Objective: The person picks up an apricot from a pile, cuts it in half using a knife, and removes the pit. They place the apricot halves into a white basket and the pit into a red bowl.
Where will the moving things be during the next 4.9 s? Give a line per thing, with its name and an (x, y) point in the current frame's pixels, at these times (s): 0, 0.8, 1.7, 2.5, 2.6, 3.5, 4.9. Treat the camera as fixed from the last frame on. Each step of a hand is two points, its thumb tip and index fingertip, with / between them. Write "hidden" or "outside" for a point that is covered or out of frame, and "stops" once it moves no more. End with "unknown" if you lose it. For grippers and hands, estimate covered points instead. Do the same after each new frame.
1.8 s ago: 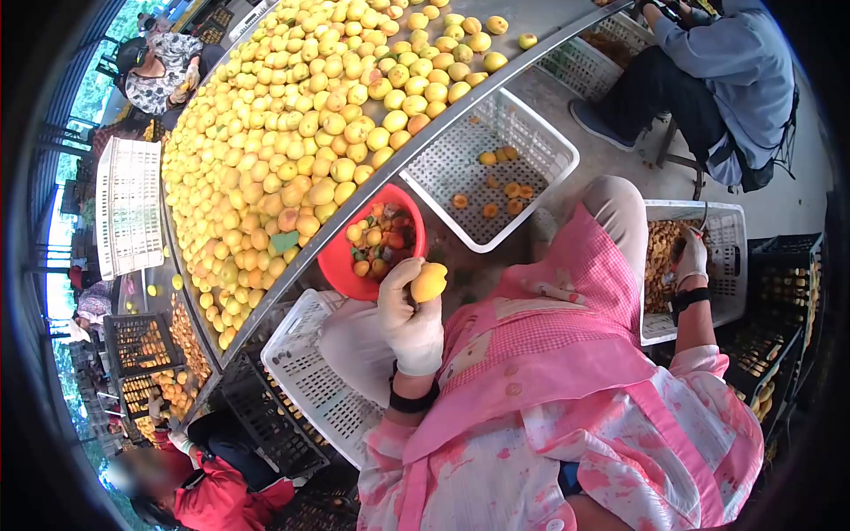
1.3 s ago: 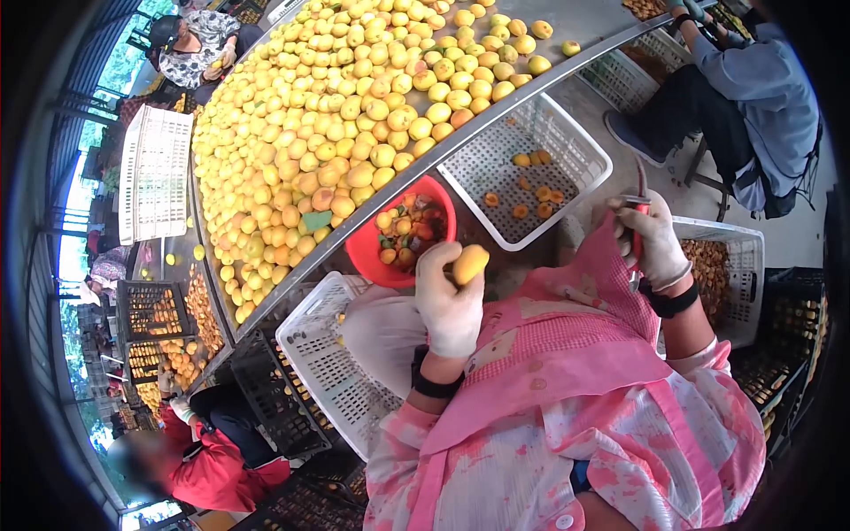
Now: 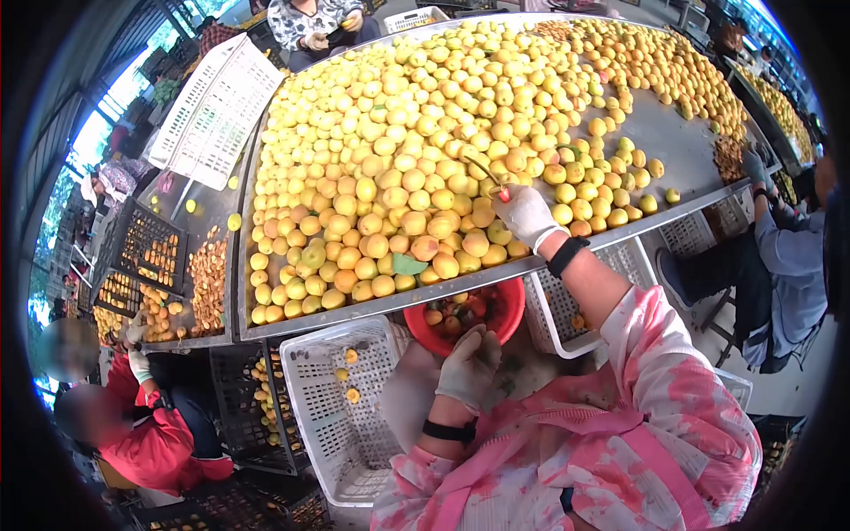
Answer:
red-handled curved knife: (498, 187) (388, 188) (506, 314) (587, 387) (582, 390) (599, 408) (585, 411)
yellow-orange apricot: hidden hidden (470, 329) (555, 383) (556, 389) (571, 408) (570, 406)
left hand: (472, 335)/(478, 325) (452, 331)/(457, 322) (466, 341)/(475, 307) (541, 406)/(560, 355) (551, 409)/(563, 360) (580, 428)/(577, 379) (594, 424)/(558, 377)
right hand: (493, 201)/(497, 202) (392, 188)/(390, 179) (492, 339)/(476, 306) (584, 414)/(581, 360) (588, 417)/(585, 363) (593, 429)/(605, 368) (578, 427)/(591, 375)

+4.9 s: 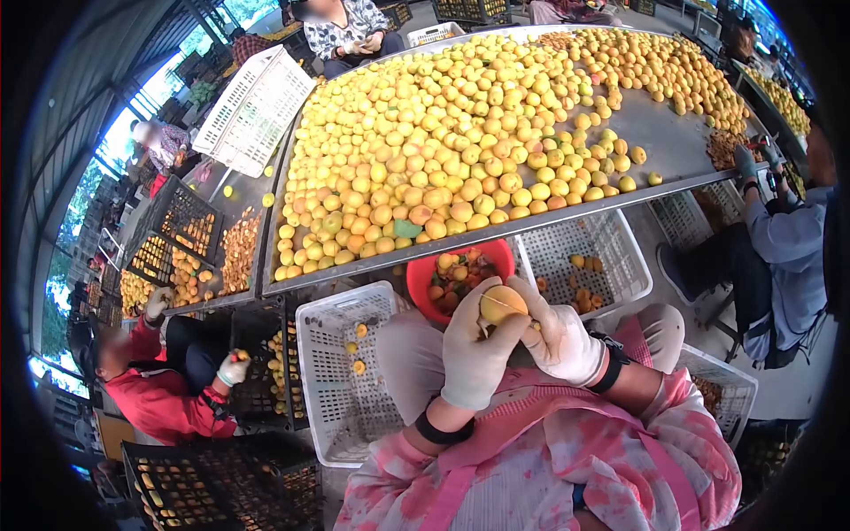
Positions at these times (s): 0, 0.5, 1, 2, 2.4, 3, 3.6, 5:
red-handled curved knife: (518, 312) (516, 304) (501, 313) (538, 330) (550, 340) (605, 266) (608, 280) (566, 253)
yellow-orange apricot: (503, 305) (503, 297) (495, 309) (523, 326) (535, 337) (522, 322) (513, 323) (530, 349)
left hand: (523, 320)/(497, 285) (523, 307)/(497, 281) (526, 318)/(495, 293) (536, 337)/(524, 316) (531, 348)/(534, 337) (531, 336)/(531, 300) (542, 324)/(531, 310) (553, 368)/(549, 356)
right hand: (515, 330)/(518, 275) (512, 321)/(519, 269) (508, 331)/(509, 277) (535, 345)/(534, 297) (546, 355)/(540, 319) (594, 271)/(612, 241) (558, 267)/(564, 245) (546, 266)/(527, 273)

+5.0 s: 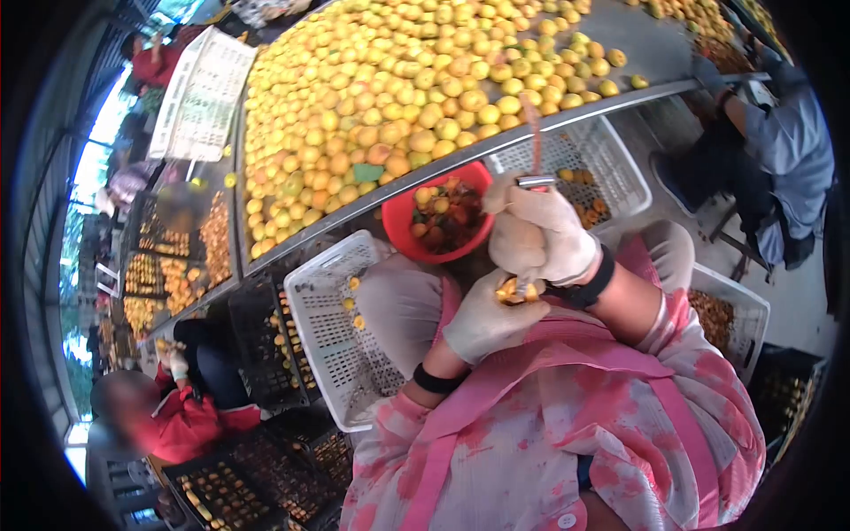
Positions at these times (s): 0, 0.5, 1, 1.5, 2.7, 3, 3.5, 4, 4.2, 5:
red-handled curved knife: (537, 173) (537, 194) (549, 207) (600, 181) (564, 227) (570, 248) (573, 261) (570, 261) (561, 242) (462, 273)
yellow-orange apricot: (515, 291) (490, 307) (474, 344) (494, 294) (533, 231) (548, 223) (540, 230) (536, 232) (530, 232) (431, 309)
brown apricot pit: hidden hidden hidden (494, 289) (480, 283) (449, 277) (361, 316) (364, 342) (367, 336) (390, 336)
left hand: (545, 312)/(539, 297) (515, 273)/(524, 257) (478, 267)/(519, 287) (464, 259)/(509, 266) (469, 264)/(488, 256) (439, 280)/(451, 254) (374, 319)/(349, 295) (371, 345)/(355, 333) (369, 343)/(357, 331) (457, 313)/(443, 283)
right hand: (513, 193)/(489, 205) (496, 210)/(486, 222) (519, 225)/(502, 238) (547, 178)/(522, 187) (546, 228)/(542, 243) (558, 225)/(532, 227) (561, 224)/(541, 228) (557, 225)/(541, 229) (550, 224)/(548, 235) (458, 288)/(455, 302)

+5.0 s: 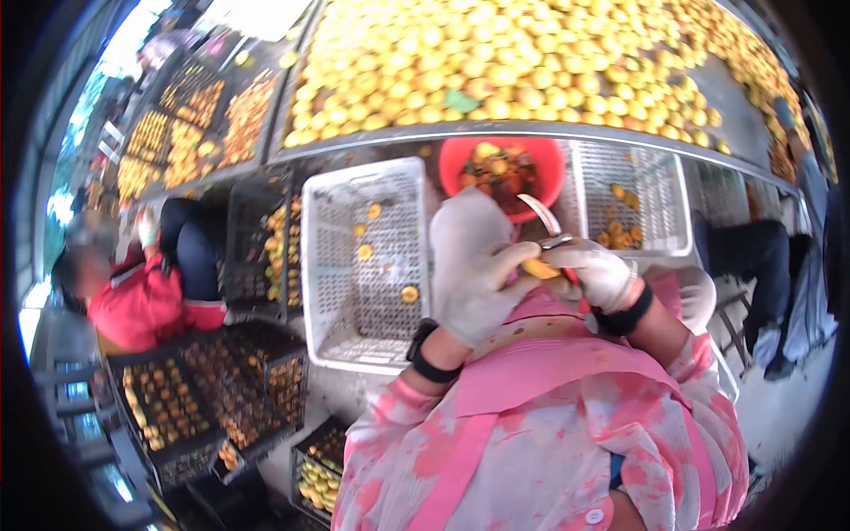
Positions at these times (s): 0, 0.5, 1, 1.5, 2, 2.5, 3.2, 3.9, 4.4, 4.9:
red-handled curved knife: (558, 242) (543, 244) (589, 238) (611, 241) (606, 263) (715, 281) (745, 264) (609, 137) (468, 70) (594, 159)
yellow-orange apricot: (539, 267) (500, 269) (387, 263) hidden hidden hidden hidden (355, 300) (355, 300) hidden
brown apricot pit: (436, 279) (477, 287) (515, 281) (549, 274) (580, 268) hidden hidden hidden hidden hidden
green leaf: (461, 101) (461, 101) (461, 101) (461, 101) (461, 101) (461, 101) (461, 101) (461, 101) (457, 84) (556, 181)
left hand: (532, 280)/(534, 243) (508, 277)/(508, 264) (380, 270)/(393, 277) (423, 253)/(426, 233) (585, 278)/(590, 245) (550, 244)/(553, 219) (492, 210)/(499, 196) (438, 214)/(452, 198) (430, 219)/(446, 200) (476, 221)/(480, 194)
right hand: (551, 255)/(536, 268) (534, 248)/(510, 261) (583, 232)/(556, 242) (599, 242)/(579, 245) (599, 255)/(580, 261) (710, 271)/(696, 263) (731, 267)/(731, 258) (476, 90)/(467, 75) (477, 77)/(471, 62) (578, 193)/(554, 154)

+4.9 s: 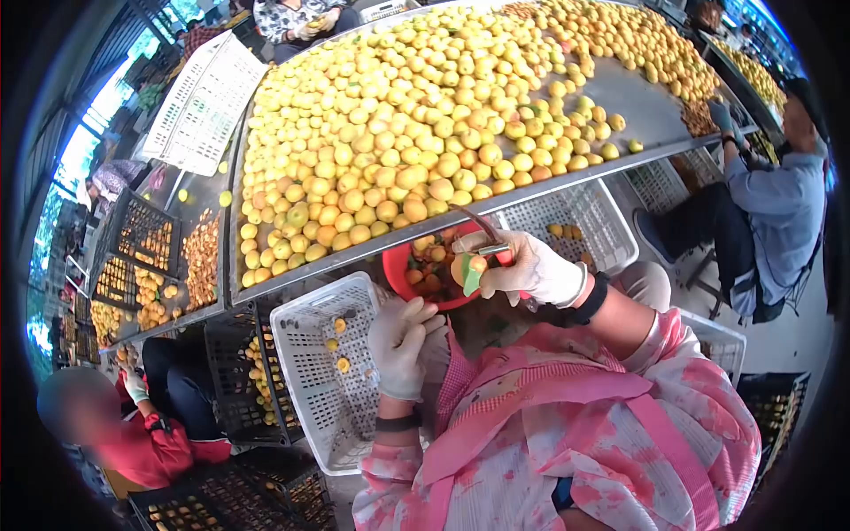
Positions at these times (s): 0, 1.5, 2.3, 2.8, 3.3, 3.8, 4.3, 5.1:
red-handled curved knife: (497, 246) (591, 301) (588, 301) (571, 323) (570, 327) (574, 329) (573, 329) (574, 319)
blushed orange apricot: (462, 268) (539, 317) (537, 321) (522, 330) (522, 332) (526, 336) (529, 335) (522, 320)
left hand: (419, 325)/(418, 299) (558, 339)/(529, 292) (558, 347)/(523, 293) (536, 358)/(510, 294) (536, 362)/(511, 296) (537, 369)/(515, 300) (543, 367)/(519, 301) (541, 347)/(509, 290)
right hand: (491, 281)/(462, 254) (575, 327)/(553, 283) (587, 320)/(552, 289) (587, 345)/(572, 343) (585, 347)/(576, 346) (592, 349)/(585, 348) (590, 348)/(578, 344) (583, 327)/(573, 352)

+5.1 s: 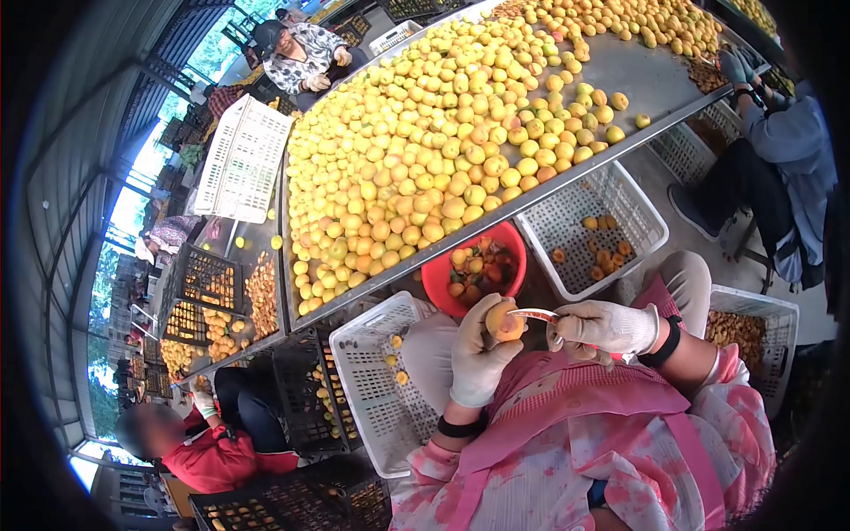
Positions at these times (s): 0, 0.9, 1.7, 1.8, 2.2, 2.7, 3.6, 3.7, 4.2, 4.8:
red-handled curved knife: (551, 317) (540, 327) (525, 318) (525, 318) (527, 316) (533, 311) (534, 316) (535, 320) (536, 316) (538, 311)
blushed orange apricot: (505, 321) (483, 308) (476, 296) (476, 295) (480, 293) (481, 307) (492, 335) (491, 336) (491, 335) (495, 318)
left hand: (521, 346)/(494, 295) (502, 307)/(466, 297) (488, 294)/(464, 288) (493, 295)/(469, 289) (492, 297)/(460, 282) (481, 317)/(464, 279) (451, 330)/(498, 310) (460, 338)/(497, 309) (456, 333)/(500, 309) (459, 325)/(498, 290)
right hand: (556, 325)/(557, 349) (539, 313)/(537, 354) (530, 299)/(525, 331) (531, 297)/(522, 332) (529, 301)/(519, 338) (531, 312)/(527, 338) (543, 331)/(544, 342) (542, 338)/(547, 345) unknown

